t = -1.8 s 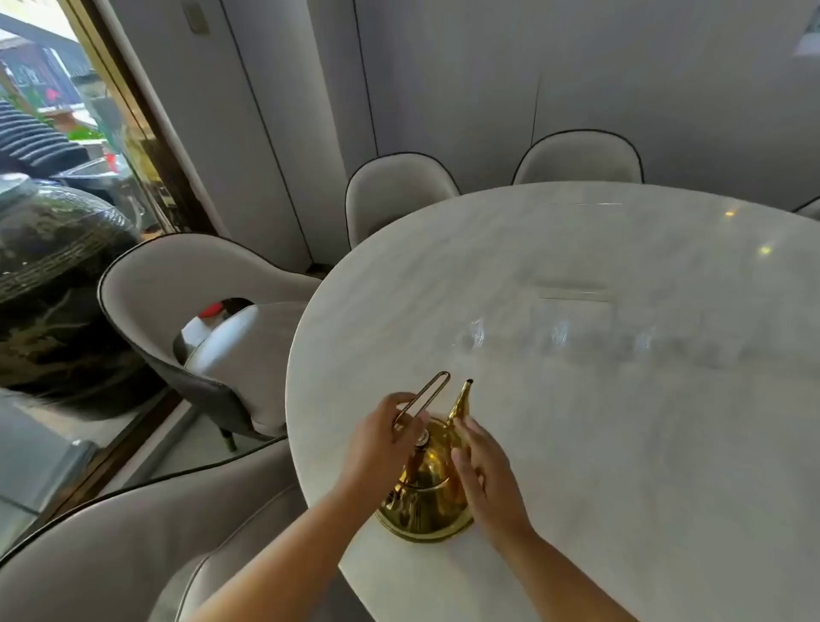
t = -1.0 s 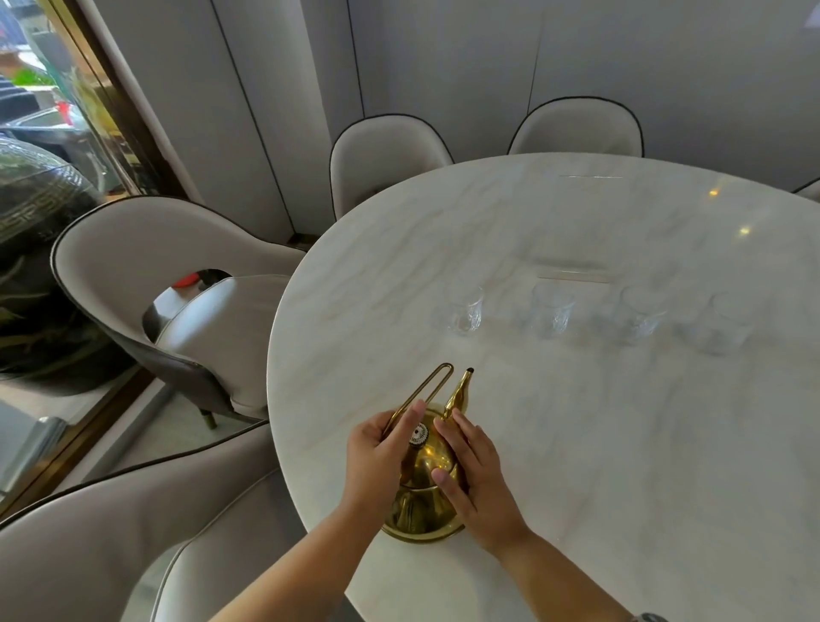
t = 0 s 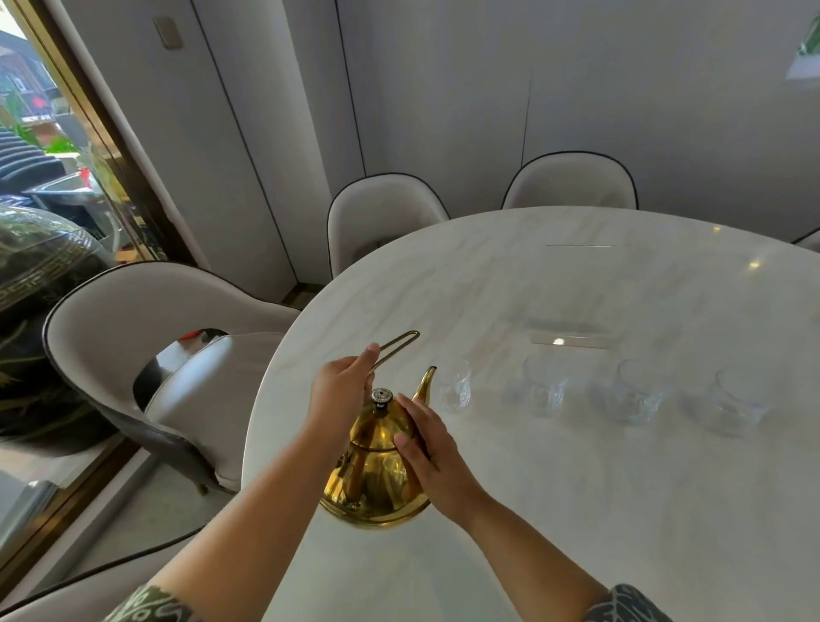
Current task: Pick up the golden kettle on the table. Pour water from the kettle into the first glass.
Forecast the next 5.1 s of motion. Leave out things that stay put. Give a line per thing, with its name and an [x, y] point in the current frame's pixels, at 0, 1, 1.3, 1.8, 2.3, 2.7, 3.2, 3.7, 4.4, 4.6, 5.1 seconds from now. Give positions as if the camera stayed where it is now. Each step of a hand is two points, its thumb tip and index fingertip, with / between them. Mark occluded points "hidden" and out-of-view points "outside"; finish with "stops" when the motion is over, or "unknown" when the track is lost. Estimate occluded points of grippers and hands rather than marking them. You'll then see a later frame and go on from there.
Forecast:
golden kettle: [378, 459] [384, 416] [383, 415] [381, 412] [377, 407] [377, 405] [380, 408] [383, 407] [380, 407] [378, 413] [379, 439]
left hand: [375, 339]/[370, 384] [414, 310]/[408, 332] [418, 309]/[410, 330] [421, 308]/[413, 329] [431, 302]/[413, 326] [435, 301]/[416, 323] [438, 303]/[421, 325] [443, 303]/[426, 324] [440, 303]/[423, 324] [433, 306]/[414, 329] [406, 324]/[381, 365]
right hand: [393, 432]/[393, 392] [407, 384]/[408, 361] [406, 382]/[407, 360] [406, 380]/[408, 357] [402, 375]/[404, 353] [405, 374]/[404, 351] [407, 376]/[407, 354] [411, 374]/[411, 354] [408, 373]/[407, 354] [404, 379]/[403, 358] [398, 409]/[400, 376]

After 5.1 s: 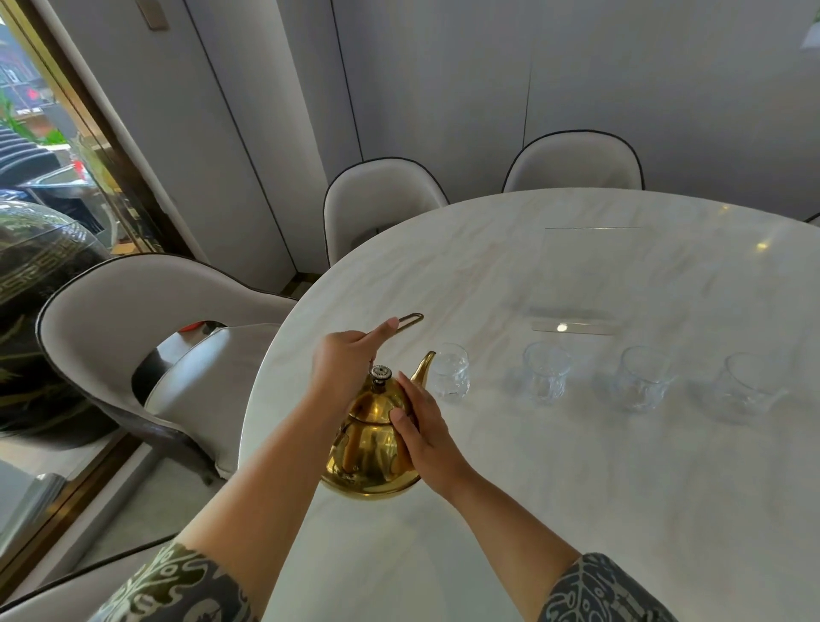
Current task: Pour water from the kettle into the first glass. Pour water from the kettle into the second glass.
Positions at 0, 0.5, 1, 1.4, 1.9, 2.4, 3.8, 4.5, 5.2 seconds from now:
golden kettle: [373, 436] [385, 464] [454, 472] [494, 436] [498, 404] [496, 395] stops
left hand: [398, 315]/[372, 359] [402, 325]/[374, 380] [485, 321]/[447, 379] [540, 301]/[507, 342] [549, 294]/[537, 312] [559, 287]/[543, 304] [567, 285]/[555, 297] stops
right hand: [393, 404]/[395, 369] [396, 425]/[404, 385] [470, 433]/[473, 386] [513, 401]/[513, 365] [525, 368]/[516, 346] [529, 358]/[516, 339] [532, 348]/[516, 336] stops

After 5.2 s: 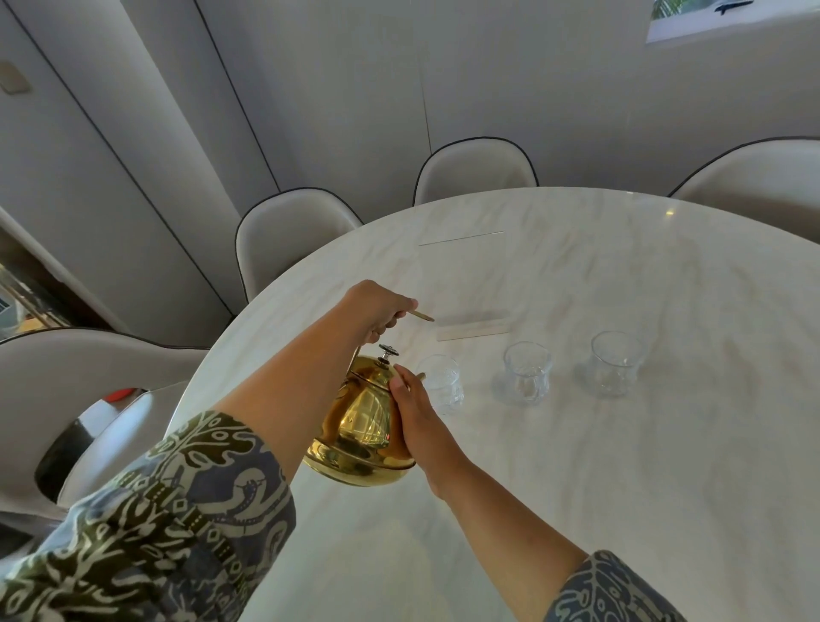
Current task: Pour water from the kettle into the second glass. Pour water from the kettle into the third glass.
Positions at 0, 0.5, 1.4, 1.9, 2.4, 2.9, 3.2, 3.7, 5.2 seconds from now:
golden kettle: [363, 422] [360, 451] [416, 473] [469, 436] [476, 411] [471, 404] [468, 399] [468, 393] [463, 384]
left hand: [416, 306]/[402, 320] [393, 323]/[379, 352] [446, 324]/[426, 371] [508, 302]/[495, 330] [520, 292]/[511, 307] [521, 292]/[512, 305] [523, 287]/[513, 301] [528, 284]/[520, 296] [534, 281]/[525, 290]
right hand: [395, 375]/[391, 363] [380, 405]/[376, 387] [443, 427]/[443, 387] [498, 392]/[492, 359] [510, 367]/[499, 347] [503, 360]/[491, 345] [504, 355]/[492, 341] [504, 348]/[490, 337] [504, 340]/[490, 331]

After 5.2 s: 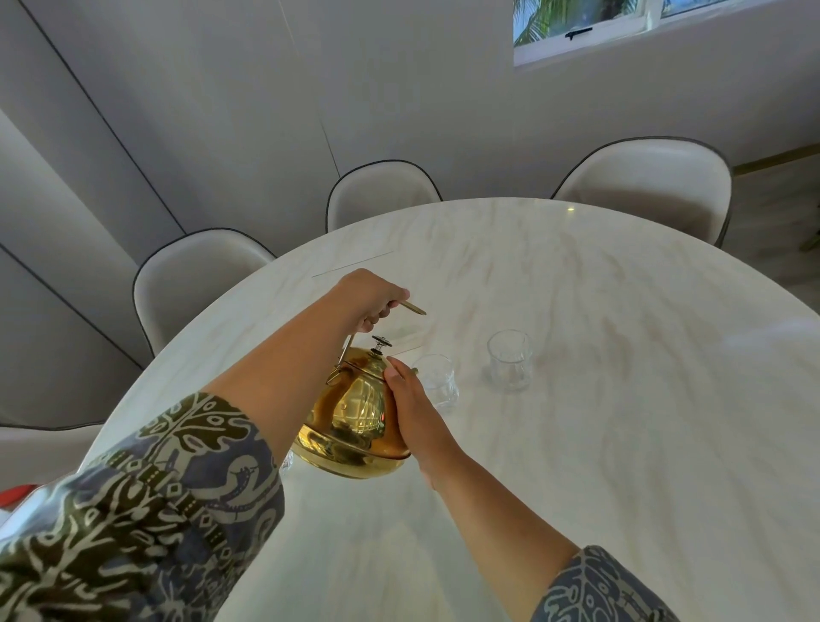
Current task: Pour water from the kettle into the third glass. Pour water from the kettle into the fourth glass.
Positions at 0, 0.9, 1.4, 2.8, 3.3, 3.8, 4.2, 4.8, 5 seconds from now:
golden kettle: [355, 413] [355, 417] [348, 451] [455, 398] [456, 377] [452, 369] [446, 371] [445, 364] [444, 361]
left hand: [407, 299]/[395, 310] [407, 302]/[395, 313] [377, 319]/[366, 347] [490, 272]/[480, 294] [510, 263]/[498, 278] [509, 263]/[499, 273] [506, 266]/[495, 276] [511, 264]/[500, 271] [511, 263]/[500, 270]
right hand: [389, 362]/[381, 353] [386, 366]/[378, 359] [368, 403]/[367, 382] [482, 354]/[475, 334] [488, 332]/[476, 322] [487, 324]/[477, 318] [480, 326]/[469, 321] [482, 319]/[470, 318] [481, 318]/[469, 316]

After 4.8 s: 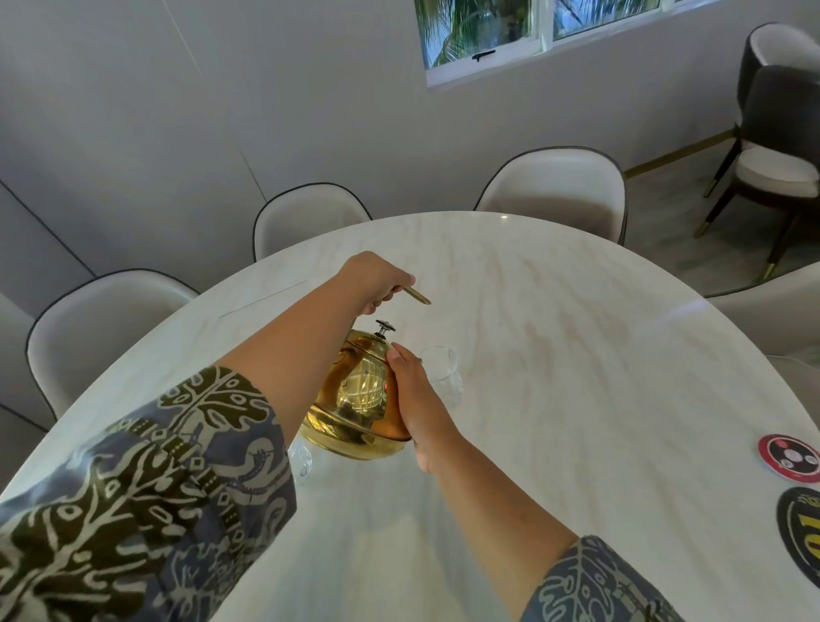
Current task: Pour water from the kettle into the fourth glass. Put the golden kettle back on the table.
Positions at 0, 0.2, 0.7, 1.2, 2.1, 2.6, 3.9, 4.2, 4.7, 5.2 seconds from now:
golden kettle: [357, 396] [356, 393] [355, 391] [353, 388] [356, 388] [350, 401] outside outside outside outside
left hand: [412, 286]/[399, 295] [412, 284]/[400, 293] [415, 284]/[401, 292] [416, 281]/[400, 290] [422, 284]/[408, 291] [406, 283]/[390, 298] [84, 494]/[25, 609] outside outside outside
right hand: [391, 345]/[385, 343] [389, 343]/[384, 341] [389, 343]/[383, 340] [390, 342]/[386, 339] [393, 342]/[386, 339] [380, 349]/[377, 344] [173, 602]/[177, 523] outside outside outside

